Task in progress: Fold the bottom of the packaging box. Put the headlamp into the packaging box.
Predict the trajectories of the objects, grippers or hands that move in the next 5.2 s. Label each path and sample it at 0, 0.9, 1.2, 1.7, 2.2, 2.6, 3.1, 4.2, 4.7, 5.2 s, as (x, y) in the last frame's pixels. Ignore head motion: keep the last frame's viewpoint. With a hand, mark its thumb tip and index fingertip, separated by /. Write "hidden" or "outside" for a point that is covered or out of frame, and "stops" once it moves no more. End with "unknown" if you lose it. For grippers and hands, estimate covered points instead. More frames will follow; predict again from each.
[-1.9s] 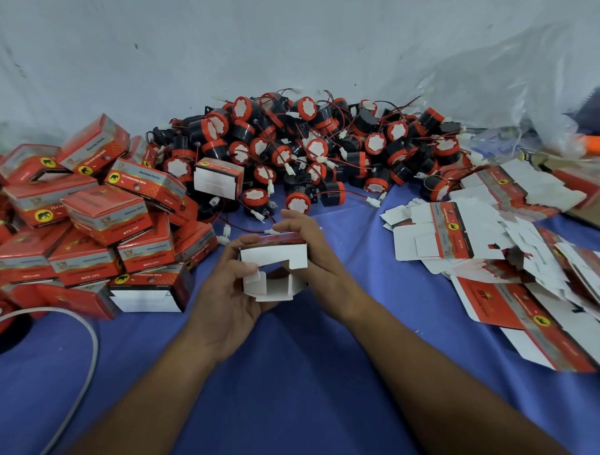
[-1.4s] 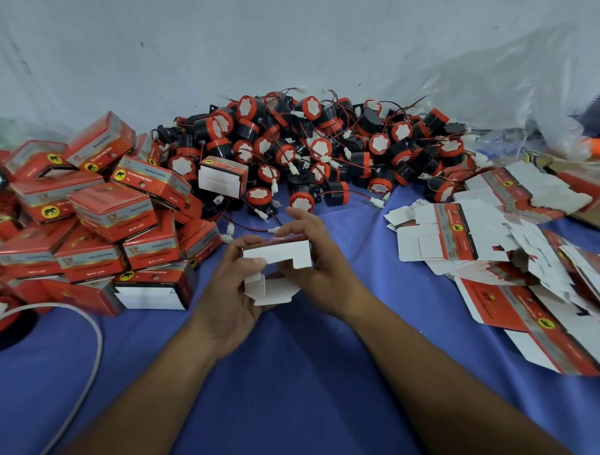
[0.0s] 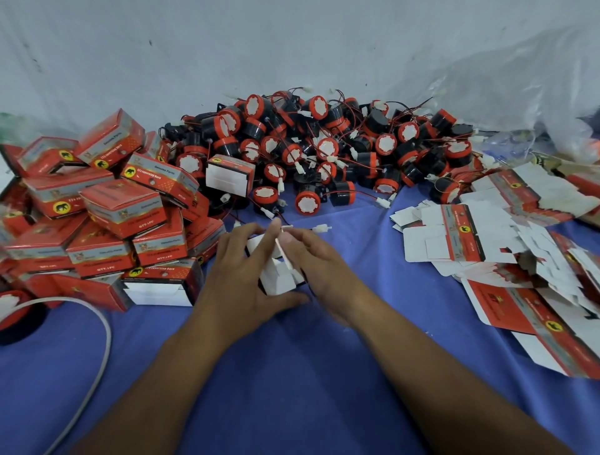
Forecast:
red cardboard packaging box: (276, 263) (280, 261) (279, 262) (277, 262) (285, 251) (284, 251) (275, 263) (300, 276) (297, 277) (303, 280)
red and black headlamp with wire: (307, 201) (307, 201) (307, 201) (307, 201) (307, 201) (307, 201) (307, 201) (323, 202) (296, 260) (294, 276)
left hand: (305, 290)/(276, 219) (296, 271)/(264, 227) (295, 263)/(263, 228) (296, 268)/(264, 228) (281, 288)/(274, 224) (281, 268)/(260, 254) (272, 263)/(262, 263) (298, 288)/(283, 259) (297, 286)/(277, 243) (300, 288)/(295, 264)
right hand: (279, 234)/(269, 235) (274, 258)/(275, 214) (280, 256)/(279, 215) (275, 254)/(279, 210) (289, 278)/(276, 214) (292, 270)/(299, 242) (304, 240)/(296, 232) (328, 202)/(322, 179) (301, 249)/(300, 245) (352, 271)/(349, 246)

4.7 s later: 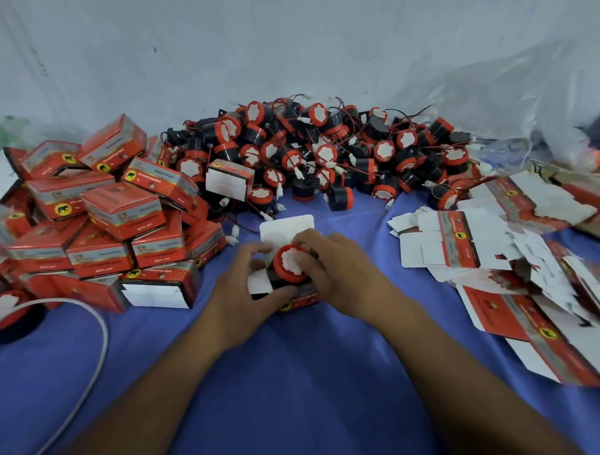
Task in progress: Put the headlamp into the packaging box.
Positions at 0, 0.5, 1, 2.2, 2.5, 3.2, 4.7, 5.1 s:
red and black headlamp with wire: (292, 265) (291, 280) (294, 283) (297, 283) (298, 281) (297, 269) hidden hidden
left hand: (293, 290)/(274, 248) (295, 293)/(292, 268) (299, 296)/(296, 270) (300, 296)/(296, 269) (299, 296)/(296, 269) (298, 281)/(265, 237) (279, 280)/(283, 254) (278, 271)/(282, 252)
right hand: (298, 253)/(296, 250) (348, 276)/(345, 251) (332, 259)/(315, 253) (314, 258)/(342, 273) (305, 260)/(318, 250) (320, 256)/(316, 261) (290, 276)/(286, 254) (293, 266)/(284, 255)

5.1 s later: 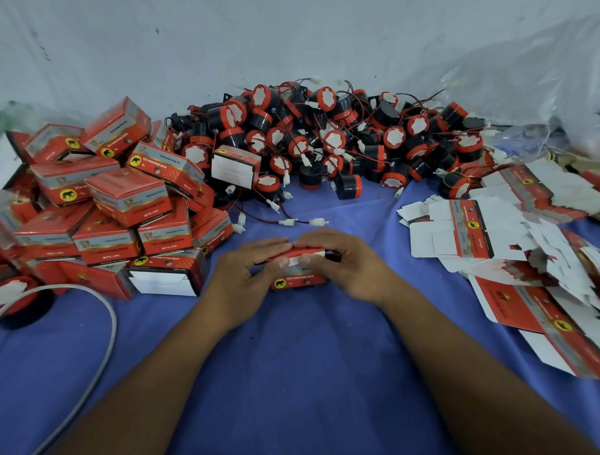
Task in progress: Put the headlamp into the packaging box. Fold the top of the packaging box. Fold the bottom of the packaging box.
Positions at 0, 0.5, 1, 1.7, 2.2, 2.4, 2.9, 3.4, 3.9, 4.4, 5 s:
red cardboard packaging box: (298, 268) (294, 266) (299, 259) (202, 103) (248, 165) stops
red cardboard packaging box: (470, 229) (470, 229) (470, 229) (470, 229) (469, 224) (442, 225) (287, 227) (290, 215) (292, 227) (286, 253) (294, 244)
left hand: (286, 260)/(290, 240) (280, 263)/(285, 239) (292, 277)/(287, 240) (262, 256)/(267, 252) (271, 259)/(277, 260) (270, 260)/(275, 259) (277, 262)/(284, 232) (273, 245)/(290, 247) (307, 282)/(300, 248) (291, 266)/(301, 259) (269, 257)/(276, 225)
right hand: (301, 254)/(292, 243) (302, 259)/(289, 243) (308, 241)/(299, 245) (248, 136)/(239, 129) (440, 262)/(472, 222) (432, 240)/(425, 222) (284, 255)/(309, 202) (279, 257)/(288, 210) (295, 260)/(283, 223) (295, 248)/(294, 235) (295, 246)/(296, 216)

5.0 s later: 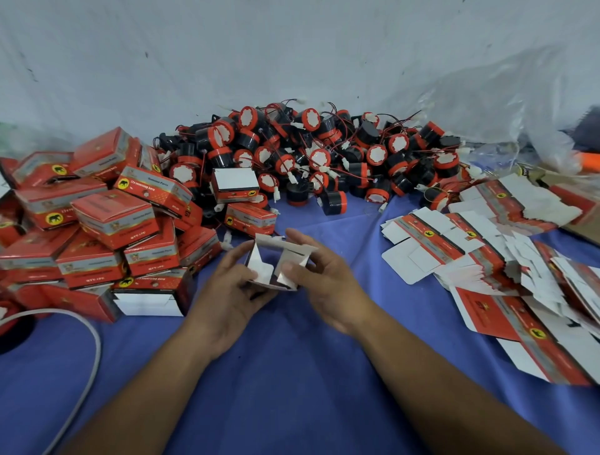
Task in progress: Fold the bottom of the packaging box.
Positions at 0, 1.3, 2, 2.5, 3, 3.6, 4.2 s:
red cardboard packaging box: (278, 264) (278, 265) (314, 300) (266, 264) (275, 265) (269, 271) (275, 273)
left hand: (256, 275)/(263, 243) (258, 249)/(275, 240) (324, 330)/(321, 256) (294, 279)/(255, 223) (288, 282)/(251, 235) (296, 286)/(261, 239) (282, 277)/(266, 239)
right hand: (281, 263)/(282, 234) (279, 265)/(276, 243) (310, 216)/(284, 234) (265, 249)/(261, 218) (274, 265)/(270, 224) (270, 259)/(274, 220) (279, 262)/(272, 225)

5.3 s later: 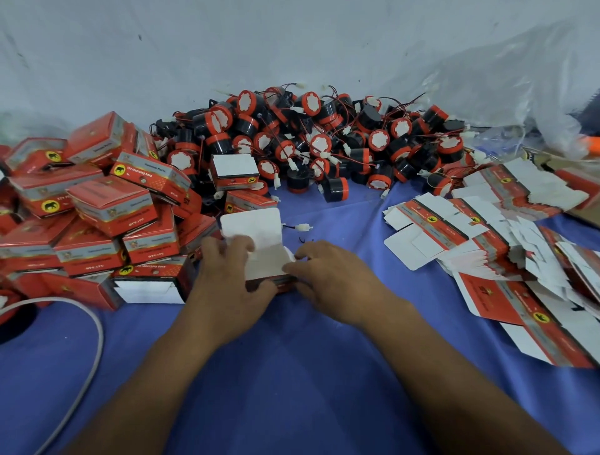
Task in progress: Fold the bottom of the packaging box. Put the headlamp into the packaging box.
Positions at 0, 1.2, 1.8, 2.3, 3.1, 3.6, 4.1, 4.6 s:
red cardboard packaging box: (263, 263) (279, 252) (261, 256) (280, 261) (279, 264) (272, 263) (289, 255) (297, 262)
red and black headlamp with wire: (336, 190) (333, 187) (282, 226) (296, 249) (286, 261) (278, 262) (292, 259) (304, 256)
left hand: (270, 276)/(255, 252) (274, 272)/(244, 256) (276, 278)/(259, 249) (261, 253)/(258, 246) (267, 268)/(272, 265) (269, 249)/(250, 241) (270, 265)/(272, 244) (279, 262)/(287, 252)
right hand: (293, 272)/(285, 267) (321, 192)/(338, 172) (293, 261)/(270, 239) (295, 264)/(291, 246) (294, 239)/(293, 230) (284, 239)/(275, 234) (274, 254)/(272, 265) (346, 226)/(343, 212)

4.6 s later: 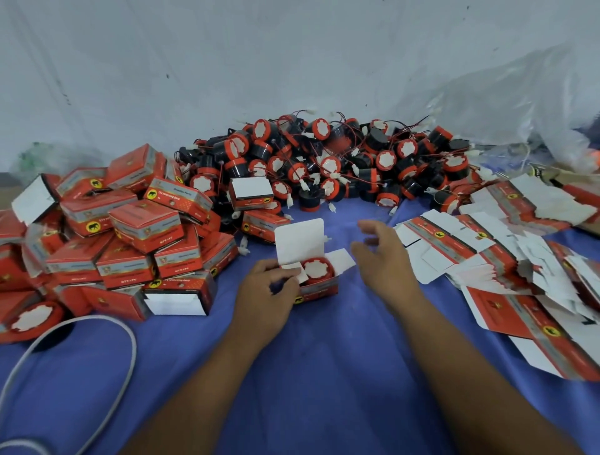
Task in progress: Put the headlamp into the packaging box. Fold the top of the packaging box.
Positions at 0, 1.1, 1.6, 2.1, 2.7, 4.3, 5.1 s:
red cardboard packaging box: (309, 277) (309, 288) (307, 286) (296, 274) (302, 268) (218, 197) (218, 197)
red cardboard packaging box: (440, 242) (440, 242) (440, 242) (440, 242) (440, 242) (443, 233) (279, 247)
left hand: (292, 276)/(300, 267) (291, 279)/(297, 265) (286, 282)/(292, 262) (276, 270)/(285, 257) (289, 278)/(292, 259) (272, 269)/(278, 273) (265, 246)/(283, 239)
right hand: (355, 242)/(352, 229) (314, 277)/(306, 262) (313, 279)/(302, 261) (303, 266)/(293, 254) (307, 271)/(296, 255) (387, 220)/(418, 203) (295, 228)/(301, 239)

